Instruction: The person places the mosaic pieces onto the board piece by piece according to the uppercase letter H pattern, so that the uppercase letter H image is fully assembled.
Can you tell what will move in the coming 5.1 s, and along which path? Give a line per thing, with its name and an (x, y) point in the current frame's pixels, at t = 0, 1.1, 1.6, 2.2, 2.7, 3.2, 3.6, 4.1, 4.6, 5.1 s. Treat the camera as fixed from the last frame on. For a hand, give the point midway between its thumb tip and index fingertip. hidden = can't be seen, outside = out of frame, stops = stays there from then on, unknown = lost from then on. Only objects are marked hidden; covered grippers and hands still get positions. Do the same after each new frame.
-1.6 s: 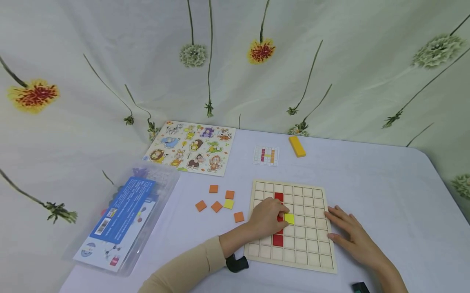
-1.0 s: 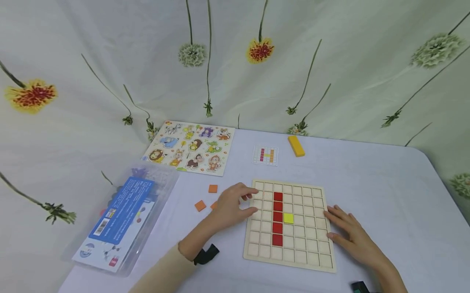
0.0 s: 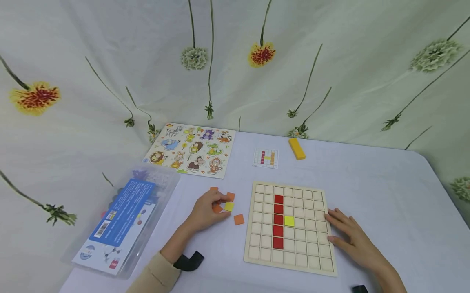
yellow square tile: (229, 207) (229, 207) (229, 207) (236, 201) (283, 212) (302, 217) (302, 222) stops
left hand: (221, 207) (220, 207) (220, 207) (228, 202) (273, 212) (293, 218) (293, 223) stops

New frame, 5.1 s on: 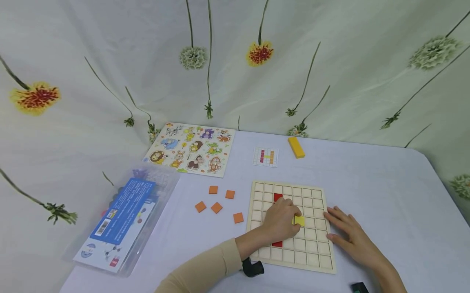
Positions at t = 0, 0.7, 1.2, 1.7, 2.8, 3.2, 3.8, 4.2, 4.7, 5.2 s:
orange square tile: (201, 207) (201, 207) (201, 207) (201, 207) (200, 207) (201, 206) (205, 198) (245, 190) (296, 193) (307, 197)
left hand: (290, 220) (251, 200) (190, 200) (190, 205) (190, 206) (190, 207) (195, 199) (235, 192) (285, 194) (297, 198)

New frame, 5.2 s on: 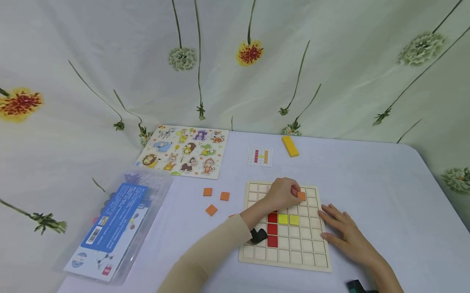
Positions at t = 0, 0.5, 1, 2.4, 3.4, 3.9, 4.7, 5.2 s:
left hand: (291, 197) (290, 200) (291, 201) (210, 191) (202, 207) stops

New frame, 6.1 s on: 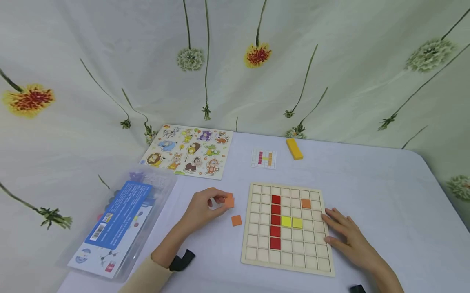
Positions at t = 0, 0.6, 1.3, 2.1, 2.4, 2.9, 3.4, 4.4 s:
orange square tile: (229, 202) (297, 201) (306, 206) (307, 212) stops
left hand: (220, 203) (286, 202) (296, 207) (297, 214) (297, 214) (296, 211) (271, 197) (227, 214)

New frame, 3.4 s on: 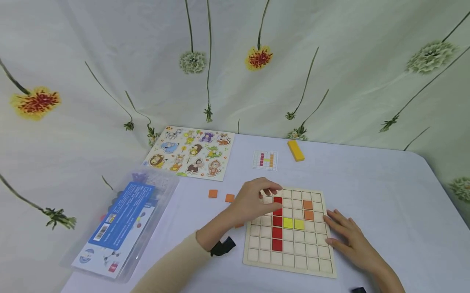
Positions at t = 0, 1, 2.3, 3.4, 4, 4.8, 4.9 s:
orange square tile: (240, 225) (240, 225) (238, 221) (275, 208) (307, 213) (310, 223) (310, 223)
left hand: (272, 198) (229, 215) (229, 222) (266, 208) (297, 215) (300, 225) (299, 225)

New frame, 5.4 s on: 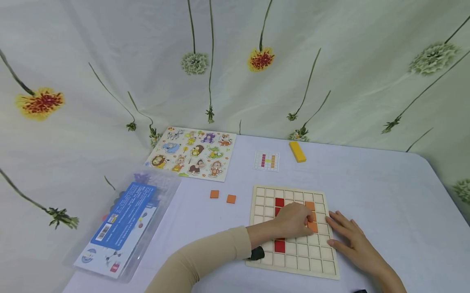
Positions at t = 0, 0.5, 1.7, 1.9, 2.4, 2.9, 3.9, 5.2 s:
orange square tile: (231, 199) (231, 199) (231, 199) (231, 199) (231, 198) (231, 198) (260, 197) (313, 236)
left hand: (302, 227) (295, 218) (219, 197) (220, 198) (221, 198) (221, 199) (250, 199) (302, 237)

